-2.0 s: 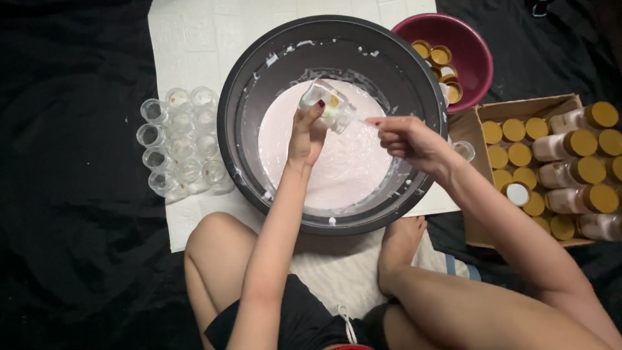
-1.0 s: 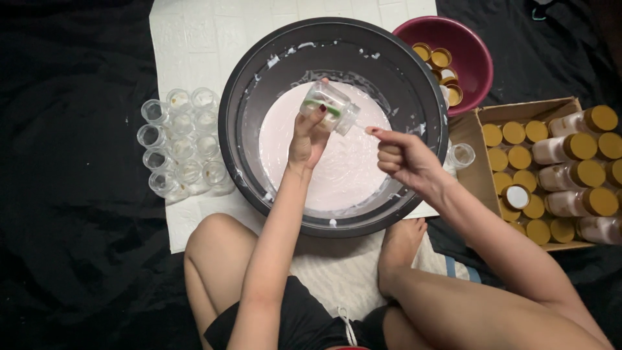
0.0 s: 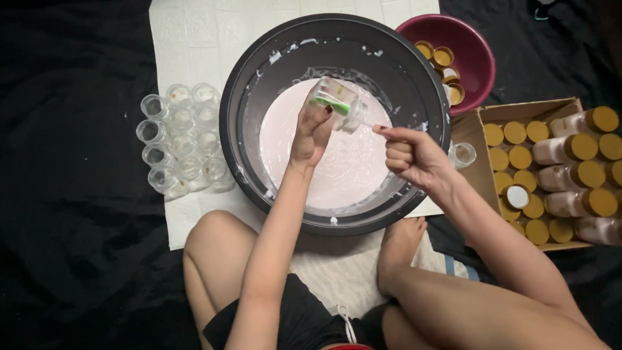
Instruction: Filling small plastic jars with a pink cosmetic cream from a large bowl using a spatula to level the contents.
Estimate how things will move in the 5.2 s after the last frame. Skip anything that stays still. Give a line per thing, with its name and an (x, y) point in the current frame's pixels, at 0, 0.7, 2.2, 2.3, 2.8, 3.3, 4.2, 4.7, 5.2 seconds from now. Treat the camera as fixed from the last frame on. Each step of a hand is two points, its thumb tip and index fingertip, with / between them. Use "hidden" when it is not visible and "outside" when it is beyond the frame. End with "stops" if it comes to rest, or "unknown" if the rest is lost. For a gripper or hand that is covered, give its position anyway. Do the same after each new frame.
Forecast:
clear plastic jar: (336, 104) (330, 114) (316, 108) (316, 109) (311, 107) (305, 103) (157, 98) (150, 169) (144, 171)
green spatula with clear handle: (367, 124) (360, 143) (363, 132) (360, 121) (367, 138) (390, 149) (389, 151) (378, 155) (381, 149)
left hand: (331, 109)/(326, 83) (324, 106)/(324, 90) (293, 90)/(308, 82) (296, 90)/(309, 81) (287, 89)/(300, 79) (283, 93)/(291, 90) (186, 100)/(155, 95) (160, 162)/(129, 156) (140, 149)/(129, 165)
right hand: (385, 132)/(385, 132) (369, 149)/(362, 143) (388, 141)/(368, 141) (391, 134)/(367, 127) (396, 147)/(382, 138) (419, 172)/(400, 156) (419, 178)/(411, 158) (407, 177)/(400, 160) (410, 171)/(400, 157)

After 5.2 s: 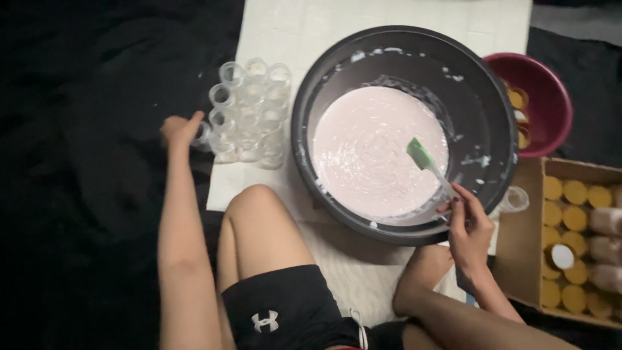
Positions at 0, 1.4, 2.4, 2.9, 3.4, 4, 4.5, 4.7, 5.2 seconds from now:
green spatula with clear handle: (437, 173) (546, 215) (524, 211) stops
clear plastic jar with pink cream: (618, 226) (618, 226) outside (429, 185) (418, 201) (422, 213) (421, 193) (418, 192) (403, 181)
gold screw lid: outside outside outside (460, 182) (441, 193) (449, 204) (443, 189) (458, 188) (538, 126)
left hand: (201, 114)/(186, 127) (395, 168)/(397, 189) (396, 194)/(416, 164) (434, 210)/(419, 162) (432, 225)/(424, 187) (430, 241)/(422, 217) (428, 213)/(419, 177) (425, 214)/(419, 178) (419, 195)/(406, 161)
right hand: (459, 202)/(451, 185) (574, 221)/(556, 230) outside (437, 186)/(454, 162) (419, 186)/(442, 182) (446, 223)/(429, 192) (428, 205)/(439, 169) (455, 204)/(447, 175) (519, 127)/(555, 113)

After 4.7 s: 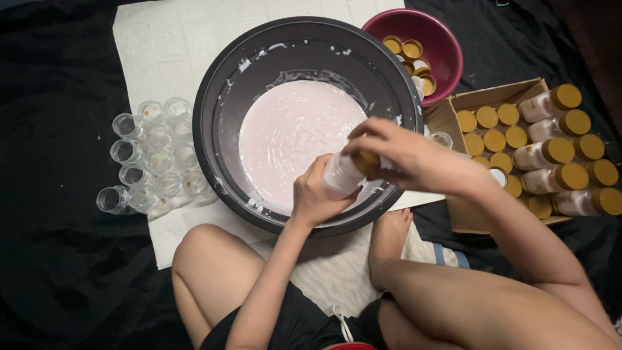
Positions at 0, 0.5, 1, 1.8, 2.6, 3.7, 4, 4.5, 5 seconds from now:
clear plastic jar with pink cream: (346, 172) (328, 167) (332, 169) (335, 178) (336, 186) (335, 183) (334, 182) (333, 177) (329, 172)
gold screw lid: (366, 162) (435, 70) hidden hidden hidden hidden hidden hidden hidden
translucent white inner cap: hidden (331, 159) (338, 161) (347, 172) (347, 183) (344, 180) (343, 179) (342, 166) (336, 160)
left hand: (357, 191)/(339, 160) (343, 177)/(317, 150) (348, 178)/(324, 155) (349, 178)/(332, 159) (355, 190)/(339, 170) (348, 186)/(336, 170) (350, 187)/(335, 172) (355, 191)/(335, 165) (349, 183)/(325, 160)
right hand: (370, 178)/(351, 154) (419, 76)/(444, 53) (327, 178)/(327, 141) (324, 180)/(338, 164) (326, 201)/(342, 187) (324, 189)/(340, 180) (324, 188)/(336, 179) (319, 177)/(329, 160) (316, 164)/(328, 151)

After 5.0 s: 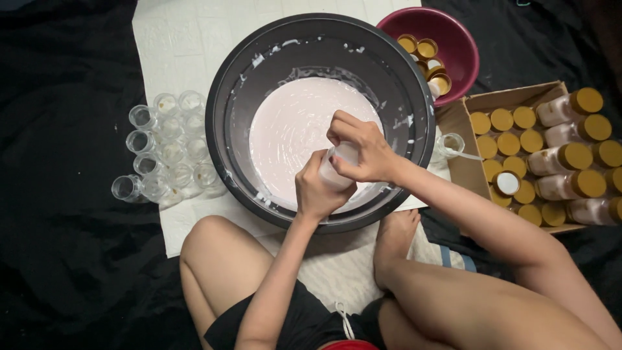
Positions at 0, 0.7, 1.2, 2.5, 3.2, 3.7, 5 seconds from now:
translucent white inner cap: (346, 157) (351, 166) (355, 166) (356, 158) (355, 162) hidden (337, 155)
left hand: (358, 181)/(335, 156) (361, 192)/(344, 163) (363, 194)/(346, 165) (349, 172)/(333, 151) (354, 173)/(336, 153) (351, 168)/(331, 149) (351, 166)/(324, 148)
right hand: (325, 160)/(338, 147) (332, 175)/(341, 159) (337, 174)/(354, 162) (358, 168)/(347, 143) (354, 172)/(347, 145) (348, 171)/(345, 149) (347, 170)/(346, 169)

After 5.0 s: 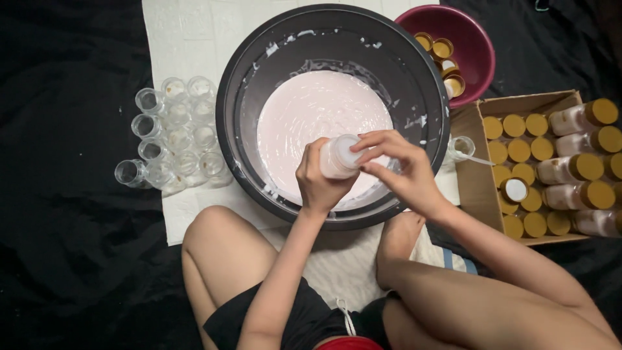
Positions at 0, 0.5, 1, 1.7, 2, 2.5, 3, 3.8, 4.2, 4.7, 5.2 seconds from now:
green spatula with clear handle: (468, 157) (468, 157) (468, 157) (471, 151) (465, 148) (541, 118) (425, 133) (367, 101) (388, 110) (367, 104) (373, 90)
clear plastic jar with pink cream: (339, 157) (335, 154) (334, 155) (334, 150) (341, 150) (336, 138) (308, 82) (311, 88) (309, 90) (317, 94) (319, 90)
translucent white inner cap: (349, 151) (362, 158) (451, 68) hidden hidden hidden hidden hidden hidden hidden hidden
left hand: (361, 163)/(334, 144) (355, 161)/(328, 141) (350, 163)/(323, 138) (360, 159)/(321, 139) (365, 161)/(331, 133) (348, 157)/(325, 131) (286, 86)/(292, 57) (302, 87)/(303, 77) (294, 91)/(297, 80) (297, 85)/(309, 77) (300, 84)/(306, 73)
right hand: (359, 167)/(358, 166) (366, 170)/(367, 174) (462, 74)/(459, 74) (490, 153)/(482, 139) (470, 153)/(464, 142) (549, 128)/(541, 114) (429, 175)/(420, 148) (373, 124)/(373, 117) (395, 134)/(396, 129) (366, 119)/(360, 114) (368, 107)/(365, 107)

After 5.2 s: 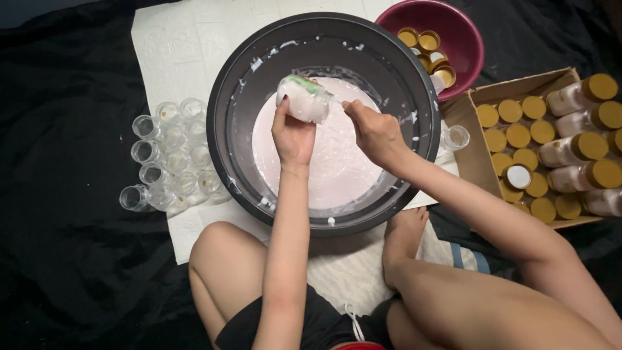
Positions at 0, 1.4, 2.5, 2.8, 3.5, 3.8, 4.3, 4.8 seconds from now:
green spatula with clear handle: (335, 100) (340, 132) (344, 134) (346, 121) (353, 125) (351, 133) (353, 112) (353, 141)
clear plastic jar with pink cream: (303, 99) (309, 109) (312, 107) (310, 101) (317, 108) (316, 108) (320, 100) (319, 112)
left hand: (284, 96)/(289, 84) (304, 98)/(295, 85) (308, 98)/(303, 84) (301, 98)/(298, 89) (314, 104)/(307, 80) (319, 103)/(306, 84) (313, 99)/(309, 83) (323, 106)/(301, 87)
right hand: (350, 112)/(347, 112) (354, 136)/(348, 132) (358, 138)/(352, 131) (366, 138)/(355, 126) (366, 134)/(355, 124) (366, 138)/(358, 127) (380, 126)/(356, 111) (365, 144)/(354, 134)

